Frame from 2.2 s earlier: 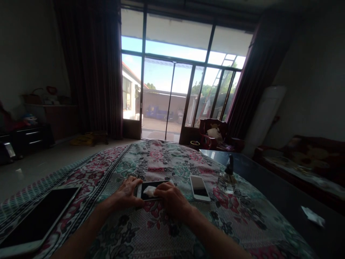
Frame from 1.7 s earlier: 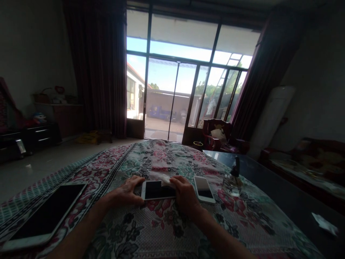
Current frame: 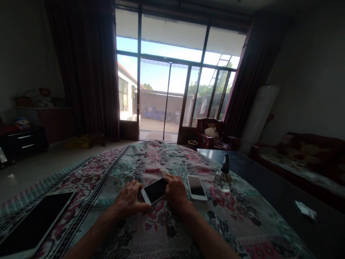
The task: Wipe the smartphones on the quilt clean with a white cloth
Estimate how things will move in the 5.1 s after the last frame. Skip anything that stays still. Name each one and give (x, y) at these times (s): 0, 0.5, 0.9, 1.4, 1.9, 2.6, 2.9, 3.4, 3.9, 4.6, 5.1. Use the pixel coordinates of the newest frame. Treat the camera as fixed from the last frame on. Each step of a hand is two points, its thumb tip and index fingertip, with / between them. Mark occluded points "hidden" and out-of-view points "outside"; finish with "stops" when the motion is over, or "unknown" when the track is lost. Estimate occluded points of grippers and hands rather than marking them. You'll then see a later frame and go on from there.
white smartphone: (158, 189) (156, 190) (158, 190) (156, 188) (152, 196) (150, 193) (148, 196) (150, 196) stops
white cloth: (164, 173) (157, 177) (159, 176) (162, 177) (162, 178) (163, 180) (158, 183) (147, 175) (149, 178) (154, 187) (150, 179)
left hand: (147, 206)/(143, 192) (147, 206)/(144, 192) (154, 206)/(146, 194) (148, 202)/(143, 191) (132, 210)/(139, 193) (132, 199)/(139, 185) (130, 188)/(132, 190) (142, 200)/(137, 194) (148, 212)/(139, 187) stops
right hand: (169, 184)/(162, 178) (162, 190)/(156, 187) (166, 188)/(160, 184) (168, 188)/(162, 184) (169, 188)/(163, 186) (169, 189)/(164, 187) (164, 190)/(159, 189) (152, 179)/(146, 178) (156, 186)/(150, 185) (164, 195)/(158, 198) (158, 185)/(150, 184)

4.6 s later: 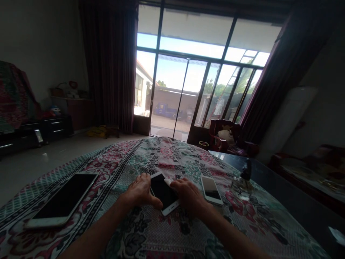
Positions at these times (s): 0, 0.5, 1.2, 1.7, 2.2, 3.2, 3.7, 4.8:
white smartphone: (163, 192) (164, 192) (163, 193) (166, 192) (170, 191) (173, 198) stops
white cloth: (168, 182) (163, 174) (175, 195) (173, 205) (186, 185) (180, 182) (185, 187) (186, 197)
left hand: (160, 206)/(152, 179) (160, 205)/(152, 177) (159, 206)/(152, 179) (152, 198)/(161, 174) (174, 208)/(167, 177) (166, 215)/(170, 187) (165, 216)/(172, 190) (175, 210)/(176, 186)
right hand: (178, 191)/(172, 194) (171, 181)/(163, 179) (187, 209)/(171, 201) (180, 220)/(172, 223) (203, 201)/(186, 189) (189, 191)/(181, 185) (193, 199)/(184, 192) (195, 209)/(187, 206)

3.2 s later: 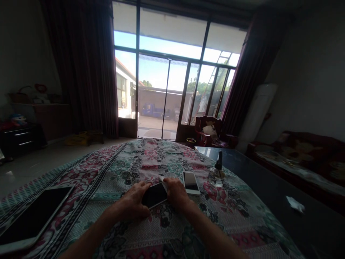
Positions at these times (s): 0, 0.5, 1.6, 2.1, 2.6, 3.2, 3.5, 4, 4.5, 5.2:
white smartphone: (155, 196) (154, 196) (155, 198) (145, 188) (139, 185) (136, 185) (137, 186) stops
white cloth: (162, 179) (166, 183) (166, 192) (167, 172) (154, 174) (150, 168) (152, 171) (152, 174) (154, 178) (151, 175)
left hand: (147, 212)/(153, 186) (146, 214)/(154, 188) (156, 206)/(158, 184) (146, 196)/(150, 176) (142, 189)/(144, 173) (141, 185)/(145, 171) (142, 185)/(147, 171) (142, 189)/(147, 174) (143, 194)/(148, 176) (141, 190)/(146, 174)
right hand: (170, 186)/(163, 183) (173, 194)/(165, 188) (174, 202)/(167, 200) (172, 173)/(166, 168) (157, 177)/(152, 176) (156, 172)/(149, 168) (157, 175)/(150, 170) (158, 177)/(151, 172) (160, 177)/(154, 172) (157, 179)/(150, 172)

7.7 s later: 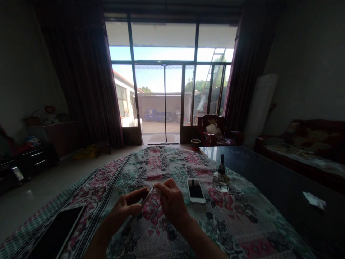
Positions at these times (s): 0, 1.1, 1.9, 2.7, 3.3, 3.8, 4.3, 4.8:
white smartphone: (141, 204) (135, 206) (136, 208) (137, 209) (136, 200) (141, 210) (149, 207) (157, 202)
white cloth: (154, 189) (146, 192) (146, 193) (149, 193) (164, 257) outside stops
left hand: (141, 205)/(147, 189) (135, 209)/(146, 190) (137, 212)/(147, 192) (138, 211)/(148, 192) (145, 196)/(139, 186) (148, 196)/(141, 189) (143, 209)/(147, 208) (149, 205)/(153, 198)
right hand: (161, 191)/(153, 186) (155, 199)/(144, 197) (160, 194)/(151, 191) (160, 195)/(152, 191) (157, 233)/(154, 237) (155, 210)/(151, 210) (156, 211)/(152, 202) (154, 219)/(160, 193)

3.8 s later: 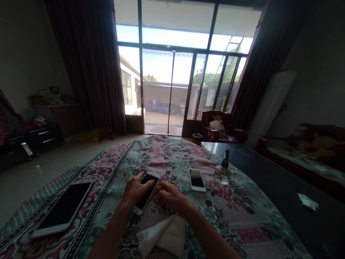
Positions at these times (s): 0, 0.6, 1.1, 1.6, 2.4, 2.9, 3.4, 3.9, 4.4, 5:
white smartphone: (145, 191) (154, 189) (160, 186) (174, 182) (193, 177) (196, 178) (198, 175) (200, 175) stops
white smartphone with dark screen: (65, 206) (65, 206) (65, 206) (65, 206) (65, 206) (65, 206) (65, 206) (65, 206) (71, 201) (74, 199)
left hand: (152, 180)/(145, 173) (147, 191)/(151, 190) (152, 187)/(156, 182) (146, 180)/(146, 175) (147, 181)/(148, 176) (148, 181)/(148, 176) (148, 180)/(149, 175) (137, 179)/(140, 172) (82, 206)/(63, 196) (77, 207)/(64, 192)
right hand: (158, 193)/(155, 192) (160, 193)/(155, 186) (156, 201)/(163, 178) unknown

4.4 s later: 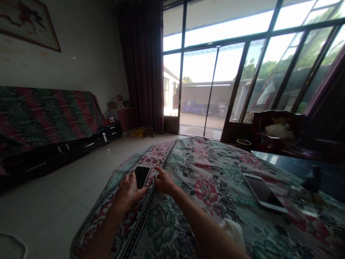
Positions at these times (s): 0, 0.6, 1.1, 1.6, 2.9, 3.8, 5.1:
white cloth: (233, 232) (233, 232) (233, 232) (233, 232) (233, 232) (215, 236) (209, 180)
white smartphone with dark screen: (140, 178) (142, 178) (202, 185) (208, 185) (206, 181) stops
left hand: (146, 185)/(134, 173) (145, 184)/(136, 170) (204, 198)/(198, 178) (214, 199)/(202, 176) (209, 194)/(199, 175) (206, 191)/(198, 172) (211, 196)/(200, 173)
right hand: (157, 179)/(153, 167) (151, 175)/(150, 163) (220, 183)/(212, 171) (225, 194)/(217, 181) (224, 196)/(213, 182) (223, 238)/(211, 238) (210, 183)/(206, 185)

